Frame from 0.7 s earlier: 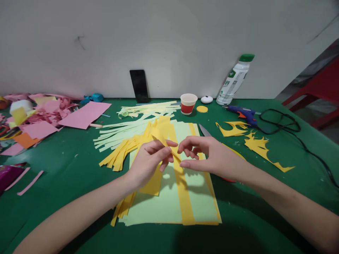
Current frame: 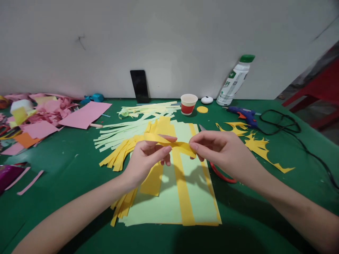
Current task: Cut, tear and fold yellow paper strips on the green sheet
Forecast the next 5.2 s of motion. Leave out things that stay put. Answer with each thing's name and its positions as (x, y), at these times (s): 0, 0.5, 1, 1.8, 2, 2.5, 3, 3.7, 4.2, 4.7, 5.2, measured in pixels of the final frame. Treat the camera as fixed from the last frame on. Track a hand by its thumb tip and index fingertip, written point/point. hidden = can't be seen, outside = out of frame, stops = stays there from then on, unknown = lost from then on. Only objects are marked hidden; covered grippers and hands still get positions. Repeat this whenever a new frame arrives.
long yellow paper strip: (159, 139) (145, 143) (148, 125) (180, 91) (126, 157) (165, 160) (154, 160) (169, 157) (173, 152) (191, 169) (178, 160)
left hand: (170, 147)/(176, 143) (169, 144)/(172, 148) (155, 128)/(156, 140) (94, 90)/(93, 93) (129, 117)/(141, 113) (180, 165)/(181, 152) (179, 161)/(180, 154) (174, 161)/(178, 163) (174, 155)/(172, 166) (180, 171)/(178, 189) (163, 160)/(162, 173)
right hand: (188, 145)/(189, 152) (177, 158)/(177, 160) (185, 144)/(199, 157) (242, 96)/(257, 109) (196, 131)/(204, 142) (179, 153)/(190, 170) (184, 161)/(190, 163) (202, 146)/(202, 153) (208, 128)/(203, 124) (185, 169)/(183, 174) (209, 158)/(215, 164)

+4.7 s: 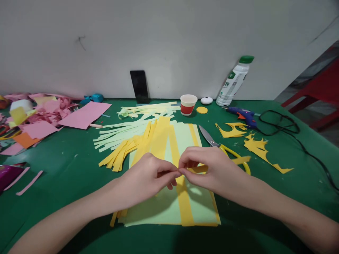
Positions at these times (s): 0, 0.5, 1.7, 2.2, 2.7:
long yellow paper strip: (191, 170) (178, 160) (179, 171) (182, 149) (184, 164)
left hand: (180, 172)/(178, 189) (162, 161)/(161, 174) (175, 170)/(178, 173) (156, 146)/(156, 149) (174, 156)/(177, 156)
right hand: (184, 170)/(183, 175) (208, 159)/(215, 165) (186, 171)/(197, 187) unknown

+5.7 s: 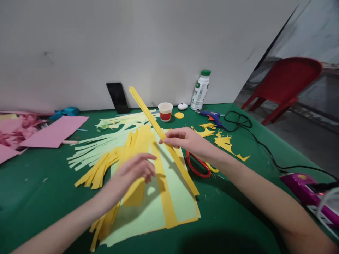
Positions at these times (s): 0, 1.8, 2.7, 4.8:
long yellow paper strip: (165, 140) (113, 132) (121, 134) (136, 149)
scissors with red and yellow handles: (199, 157) (182, 184) (175, 181) (174, 187)
right hand: (161, 140)/(161, 146) (199, 205)/(173, 201) (193, 200)/(169, 188) (185, 212)/(161, 198)

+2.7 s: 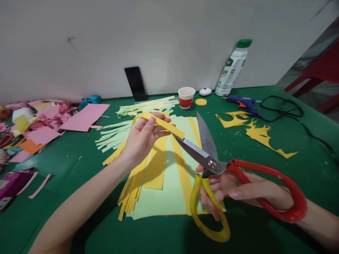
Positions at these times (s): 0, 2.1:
long yellow paper strip: (146, 116) (161, 133)
scissors with red and yellow handles: (222, 171) (216, 179)
left hand: (154, 114)/(163, 117) (191, 158)/(186, 150)
right hand: (230, 195)/(198, 178) (221, 206)/(187, 186)

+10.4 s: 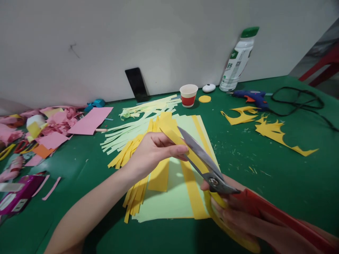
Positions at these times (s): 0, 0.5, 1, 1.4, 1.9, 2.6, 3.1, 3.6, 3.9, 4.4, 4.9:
long yellow paper strip: (167, 131) (145, 118) (156, 132) (155, 137) (207, 138) (201, 186) (199, 187) (190, 187) (190, 183) (196, 186) (199, 184)
scissors with red and yellow handles: (222, 189) (235, 146) (232, 147) (233, 149) stops
left hand: (186, 149)/(189, 147) (159, 116)/(160, 116) (179, 137)/(179, 137) (200, 170)/(200, 156) (225, 146)/(224, 144) (217, 141)/(216, 155) (196, 175)/(188, 189) (184, 159)/(170, 165) (183, 156)/(171, 169) (184, 159)/(178, 173) (183, 155)/(176, 166)
right hand: (219, 207)/(200, 192) (224, 151)/(223, 145) (223, 154)/(222, 146) (208, 146)/(209, 155) (250, 123)/(274, 137) (209, 127)/(219, 129) (192, 133)/(200, 137) (180, 155)/(191, 161) (181, 153)/(192, 160) (182, 154)/(190, 162) (182, 151)/(190, 158)

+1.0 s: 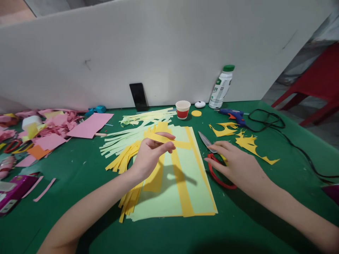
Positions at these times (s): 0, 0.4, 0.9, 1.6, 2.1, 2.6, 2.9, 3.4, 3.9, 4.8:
long yellow paper strip: (156, 138) (156, 140) (191, 142) (188, 180) (187, 185) (181, 186) (181, 183) (185, 186) (188, 184) (190, 185)
left hand: (174, 142)/(174, 142) (186, 165)/(187, 156) (202, 148)/(202, 148) (200, 146)/(199, 157) (185, 174)/(178, 186) (177, 163)/(165, 168) (176, 160)/(165, 171) (176, 163)/(171, 175) (176, 159)/(170, 169) (178, 164)/(170, 175)
right hand: (207, 159)/(208, 153) (192, 148)/(193, 155) (213, 134)/(228, 143) (195, 136)/(202, 138) (184, 141)/(190, 144) (173, 159)/(183, 165) (174, 157)/(183, 164) (176, 159)/(181, 165) (176, 156)/(182, 162) (176, 156)/(184, 164)

